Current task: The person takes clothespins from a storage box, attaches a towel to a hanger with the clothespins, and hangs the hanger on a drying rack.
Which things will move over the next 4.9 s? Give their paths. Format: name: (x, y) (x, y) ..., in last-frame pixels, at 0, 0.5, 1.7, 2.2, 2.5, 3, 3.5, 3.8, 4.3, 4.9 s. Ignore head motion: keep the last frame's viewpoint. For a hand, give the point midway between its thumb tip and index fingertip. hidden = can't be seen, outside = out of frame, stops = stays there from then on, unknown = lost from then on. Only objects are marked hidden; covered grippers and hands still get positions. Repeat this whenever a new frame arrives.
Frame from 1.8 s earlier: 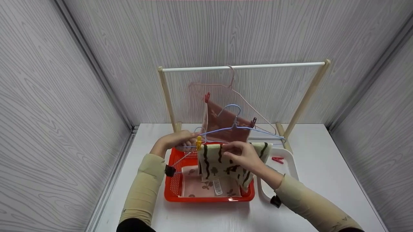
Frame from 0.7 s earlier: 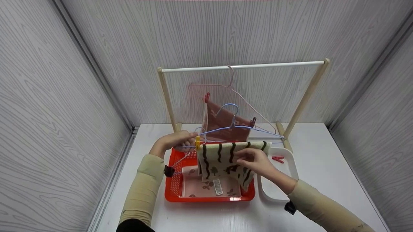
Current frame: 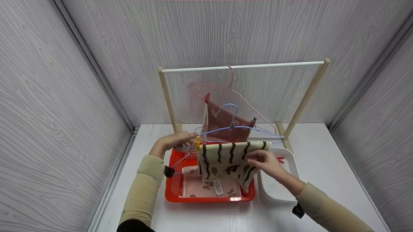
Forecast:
right hand: (244, 156) (252, 157) (268, 157) (271, 159) (273, 162) (274, 163) (276, 163) (275, 163) (273, 166) (272, 168)

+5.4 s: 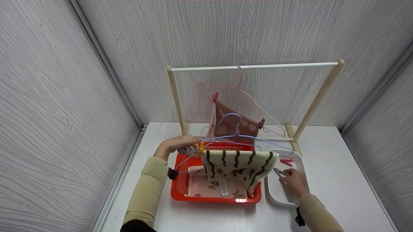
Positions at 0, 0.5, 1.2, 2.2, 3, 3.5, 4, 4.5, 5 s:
gray clothespin: (279, 171) (279, 171) (280, 172) (280, 173) (280, 175) (281, 175) (283, 175) (286, 175) (287, 173)
right hand: (279, 172) (279, 172) (280, 171) (281, 170) (282, 170) (282, 169) (283, 167) (285, 166) (287, 165)

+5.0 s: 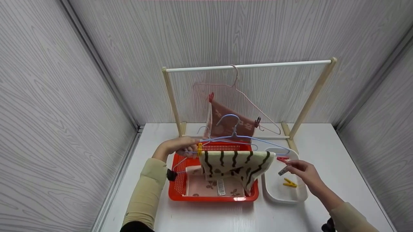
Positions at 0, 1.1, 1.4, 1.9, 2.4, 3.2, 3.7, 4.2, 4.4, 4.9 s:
gray clothespin: (284, 170) (286, 161) (286, 160) (285, 160) (284, 160) (279, 158) (278, 158) (277, 154) stops
right hand: (283, 162) (287, 155) (288, 154) (288, 155) (286, 156) (279, 157) (277, 156) (277, 152) stops

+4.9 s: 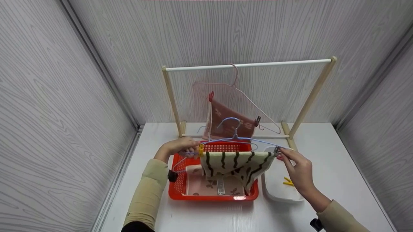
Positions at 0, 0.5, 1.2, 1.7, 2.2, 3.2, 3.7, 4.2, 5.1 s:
blue wire hanger: (235, 138) (235, 136) (235, 134) (235, 136) (235, 136) (235, 134) (235, 130) (238, 128) (237, 112)
cream towel with dark wavy stripes: (236, 167) (236, 166) (235, 165) (236, 166) (236, 166) (237, 167) (237, 167) (239, 167) (239, 154)
gray clothespin: (276, 151) (275, 149) (274, 148) (275, 149) (275, 149) (278, 150) (280, 151) (282, 151) (280, 134)
yellow clothespin: (201, 150) (201, 149) (200, 149) (201, 150) (202, 150) (202, 151) (203, 150) (205, 148) (204, 129)
left hand: (194, 146) (197, 145) (195, 145) (196, 145) (196, 145) (196, 146) (197, 143) (197, 139) (194, 120)
right hand: (278, 149) (276, 148) (285, 145) (287, 140) (281, 140) (280, 142) (282, 142) (285, 142) (286, 128)

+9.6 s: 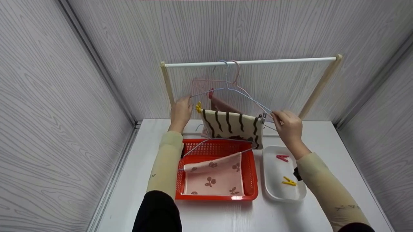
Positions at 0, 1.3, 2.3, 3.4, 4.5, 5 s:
yellow clothespin: (199, 108) (207, 93) stops
left hand: (189, 96) (175, 132) (174, 147) stops
right hand: (270, 110) (270, 134) (283, 153) (287, 171) (282, 174) (278, 174)

